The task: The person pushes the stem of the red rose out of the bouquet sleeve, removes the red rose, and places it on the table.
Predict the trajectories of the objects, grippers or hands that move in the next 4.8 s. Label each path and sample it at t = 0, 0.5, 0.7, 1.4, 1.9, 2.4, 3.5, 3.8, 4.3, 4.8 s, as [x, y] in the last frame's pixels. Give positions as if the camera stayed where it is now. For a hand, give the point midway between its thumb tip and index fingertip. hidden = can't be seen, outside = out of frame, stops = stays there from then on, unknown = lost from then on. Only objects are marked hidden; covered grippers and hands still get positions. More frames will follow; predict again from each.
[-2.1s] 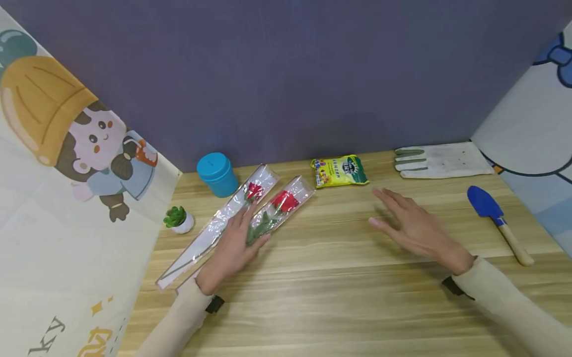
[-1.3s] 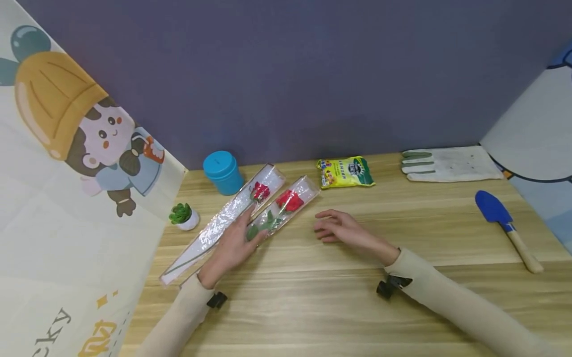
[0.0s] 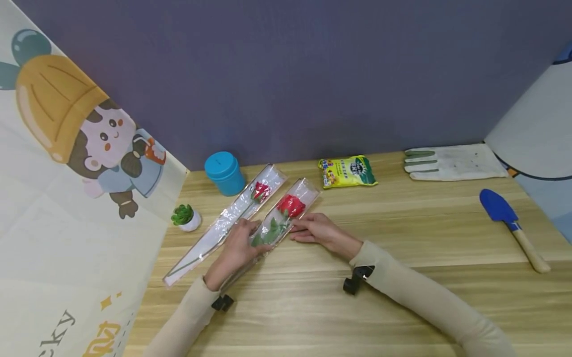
large red rose with leaves: [273, 229] [280, 232] [287, 230] [315, 225] [327, 214] [334, 195] [334, 195] [336, 193] [346, 181] [347, 179]
clear pinkish bouquet sleeve: [264, 238] [268, 253] [277, 249] [310, 242] [321, 230] [329, 208] [328, 216] [330, 215] [337, 208] [340, 201]
left hand: [267, 235] [277, 237] [283, 233] [306, 232] [313, 235] [317, 235] [324, 233] [326, 233] [330, 242] [333, 238]
right hand: [294, 224] [300, 223] [306, 220] [332, 204] [343, 192] [352, 171] [343, 188] [345, 187] [356, 172] [359, 167]

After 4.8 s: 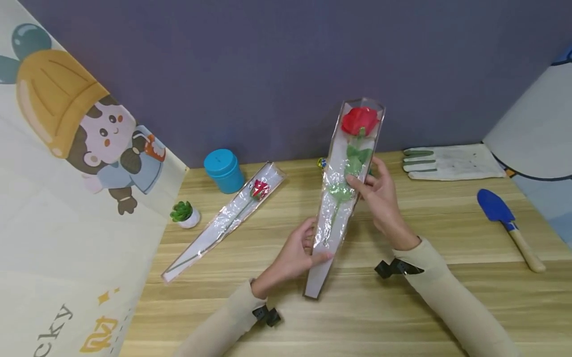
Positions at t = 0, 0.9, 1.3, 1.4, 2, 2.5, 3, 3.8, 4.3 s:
large red rose with leaves: [347, 178] [347, 178] [348, 178] [348, 178] [343, 175] [340, 172] [348, 167] [360, 162] [358, 159]
clear pinkish bouquet sleeve: [340, 199] [340, 205] [340, 207] [340, 207] [333, 213] [330, 216] [337, 212] [349, 211] [345, 213]
left hand: [332, 237] [333, 232] [334, 237] [334, 237] [331, 232] [329, 227] [336, 232] [348, 240] [342, 221]
right hand: [359, 166] [360, 164] [357, 169] [357, 170] [347, 181] [341, 189] [349, 179] [362, 169] [357, 173]

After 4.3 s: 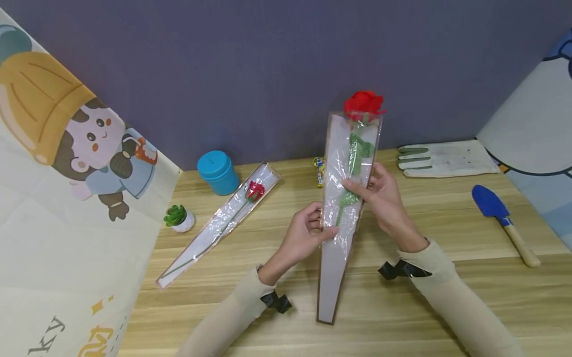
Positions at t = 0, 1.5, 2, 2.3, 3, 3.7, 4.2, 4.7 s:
large red rose with leaves: [354, 159] [355, 165] [347, 162] [362, 158] [363, 156] [366, 166] [370, 184] [374, 186]
clear pinkish bouquet sleeve: [342, 213] [338, 224] [332, 227] [338, 226] [340, 233] [337, 240] [333, 248] [330, 250]
left hand: [339, 221] [337, 222] [332, 217] [338, 223] [336, 217] [335, 225] [335, 235] [331, 240]
right hand: [353, 173] [356, 173] [345, 180] [357, 173] [357, 174] [381, 154] [390, 157] [394, 158]

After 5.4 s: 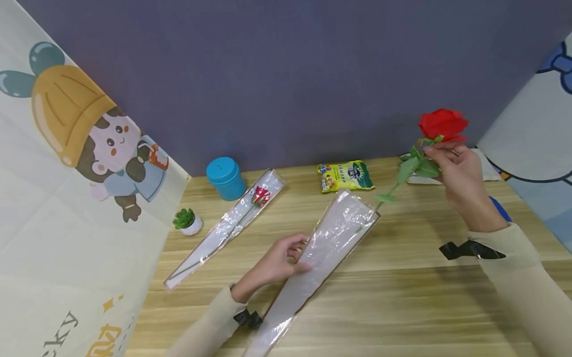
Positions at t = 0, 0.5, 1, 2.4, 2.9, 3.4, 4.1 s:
large red rose with leaves: [412, 168] [447, 157] [473, 167] [444, 246] [442, 241] stops
clear pinkish bouquet sleeve: [312, 268] [301, 267] [291, 267] [281, 268] [282, 270] [293, 272] [291, 278]
clear white bouquet sleeve: [223, 231] [223, 231] [223, 231] [223, 231] [223, 231] [223, 231] [233, 217]
left hand: [315, 259] [301, 258] [293, 253] [282, 251] [281, 253] [291, 255] [236, 219]
right hand: [436, 147] [480, 134] [501, 147] [446, 220] [457, 208] [422, 192] [317, 203]

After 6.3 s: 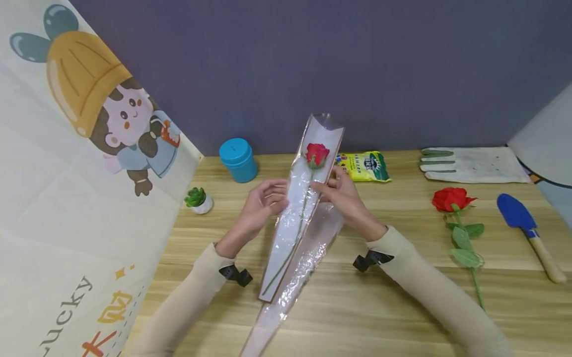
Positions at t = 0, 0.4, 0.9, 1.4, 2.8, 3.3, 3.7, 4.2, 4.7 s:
small red rose with bare stem: [301, 220] [323, 218] [353, 191] [361, 188] [350, 191] [356, 188] [359, 179] [362, 173] [363, 175]
clear white bouquet sleeve: [297, 208] [318, 204] [350, 178] [356, 176] [346, 188] [351, 186] [352, 180] stops
left hand: [289, 193] [310, 201] [333, 232] [341, 235] [333, 235] [337, 236] [337, 235] [339, 241] [339, 244]
right hand: [319, 173] [339, 172] [369, 150] [376, 146] [359, 170] [366, 165] [366, 158] [370, 149] [375, 142]

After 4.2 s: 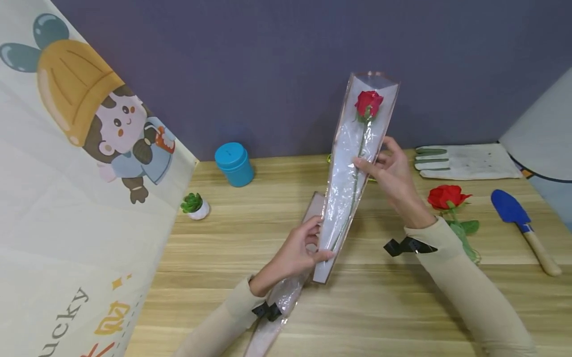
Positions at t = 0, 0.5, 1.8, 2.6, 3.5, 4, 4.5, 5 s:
small red rose with bare stem: [357, 175] [357, 178] [349, 170] [371, 149] [352, 165] [355, 177] [355, 177] [348, 170]
clear white bouquet sleeve: [349, 178] [349, 181] [339, 187] [354, 179] [342, 188] [343, 201] [342, 203] [337, 212]
left hand: [337, 242] [338, 245] [330, 233] [336, 244] [332, 225] [334, 233] [332, 230] [332, 227]
right hand: [365, 150] [369, 143] [352, 164] [372, 144] [358, 156] [365, 145] [363, 148] [352, 166]

